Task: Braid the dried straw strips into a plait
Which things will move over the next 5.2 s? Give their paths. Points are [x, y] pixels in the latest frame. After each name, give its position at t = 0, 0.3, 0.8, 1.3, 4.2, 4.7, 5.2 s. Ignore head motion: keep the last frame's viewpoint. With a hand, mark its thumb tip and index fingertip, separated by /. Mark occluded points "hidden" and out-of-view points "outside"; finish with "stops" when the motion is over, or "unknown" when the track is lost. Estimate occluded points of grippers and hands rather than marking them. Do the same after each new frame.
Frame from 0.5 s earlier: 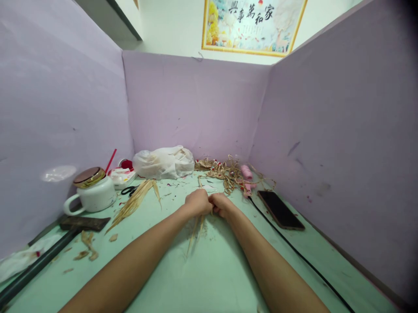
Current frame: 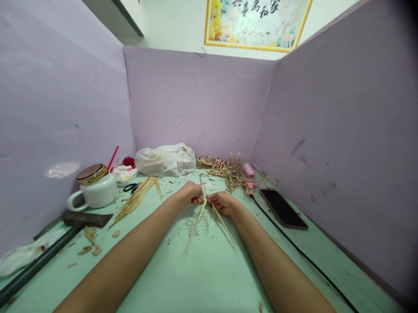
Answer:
left hand: [204, 195]/[205, 198] [206, 200]/[208, 202] [210, 202]/[207, 202] unknown

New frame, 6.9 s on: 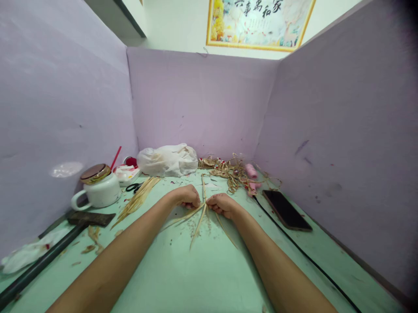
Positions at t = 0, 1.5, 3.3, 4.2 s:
dried straw strip: [181, 219] [208, 240] [228, 222] [224, 224]
left hand: [196, 206]/[197, 205] [206, 203]/[204, 206] [209, 204]/[205, 205] [204, 203]/[200, 202]

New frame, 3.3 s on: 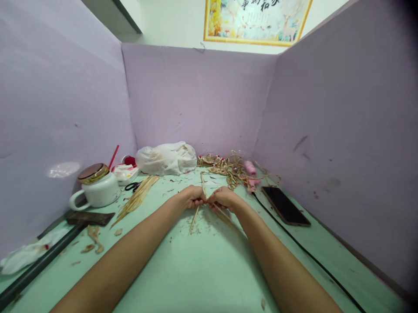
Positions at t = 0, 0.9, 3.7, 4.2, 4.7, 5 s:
dried straw strip: [227, 219] [223, 221] [208, 239] [184, 231] hidden hidden
left hand: [209, 202]/[205, 202] [203, 200]/[199, 200] [209, 205]/[200, 205] [206, 202]/[199, 203] [202, 206]/[199, 207] [206, 210]/[204, 211]
right hand: [209, 202]/[211, 204] [206, 199]/[205, 200] [206, 210]/[206, 210] [208, 199]/[208, 198] [206, 204]/[209, 205] [208, 204]/[209, 204]

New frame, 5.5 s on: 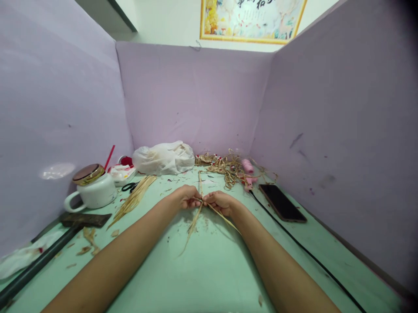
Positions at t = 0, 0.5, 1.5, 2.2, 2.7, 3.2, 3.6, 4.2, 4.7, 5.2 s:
left hand: [200, 197]/[202, 200] [203, 207]/[199, 208] [202, 203]/[198, 204] [201, 209]/[200, 211] [203, 204]/[202, 207] unknown

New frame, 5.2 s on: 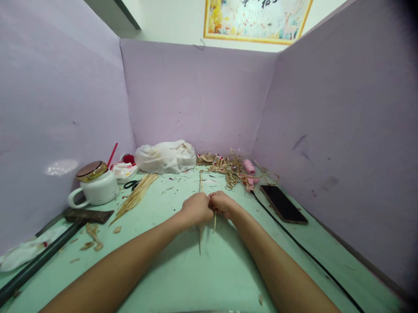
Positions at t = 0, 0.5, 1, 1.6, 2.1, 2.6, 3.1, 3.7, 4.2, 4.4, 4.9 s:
braided straw plait: [201, 193] [200, 198] [201, 198] [202, 199] [202, 199] stops
bundle of dried straw strips: [136, 195] [136, 195] [136, 195] [136, 195] [136, 195] [136, 195] [136, 195] [141, 196] [145, 197] [146, 197] [152, 200]
left hand: [207, 215]/[206, 213] [200, 202]/[198, 205] [202, 208]/[202, 209] [203, 207]/[200, 207] [203, 205]/[198, 204] [201, 208]/[199, 208] [202, 208]/[198, 208] [175, 184]/[174, 186] unknown
right hand: [208, 207]/[206, 206] [204, 205]/[206, 206] [205, 203]/[206, 207] [207, 211]/[209, 214] [207, 200]/[205, 201] [206, 207]/[209, 207] stops

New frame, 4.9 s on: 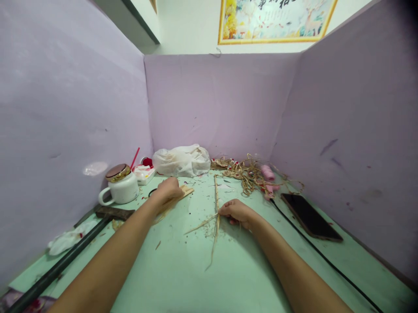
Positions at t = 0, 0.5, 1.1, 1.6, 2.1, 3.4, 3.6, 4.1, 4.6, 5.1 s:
long dried straw strip: hidden [155, 197] [191, 218] [191, 229] [192, 232] [238, 255] [248, 251] [253, 250] [253, 254] [252, 249]
bundle of dried straw strips: [169, 202] [153, 197] stops
left hand: [181, 194]/[178, 192] [172, 190]/[173, 188] [206, 210]/[207, 211] [213, 213]/[208, 214] [215, 216]/[211, 214] [220, 214]/[219, 217] [221, 215]/[221, 218] [221, 214]/[219, 215] [219, 214]/[215, 211] [221, 212]/[217, 211]
right hand: [220, 214]/[225, 213] [219, 214]/[224, 213] [221, 212]/[224, 212] [221, 212]/[224, 211] [221, 212]/[223, 213] [221, 212]/[220, 212] [221, 212]/[221, 213] [222, 213]/[222, 217] [225, 217]/[224, 220] [232, 209]/[233, 214]

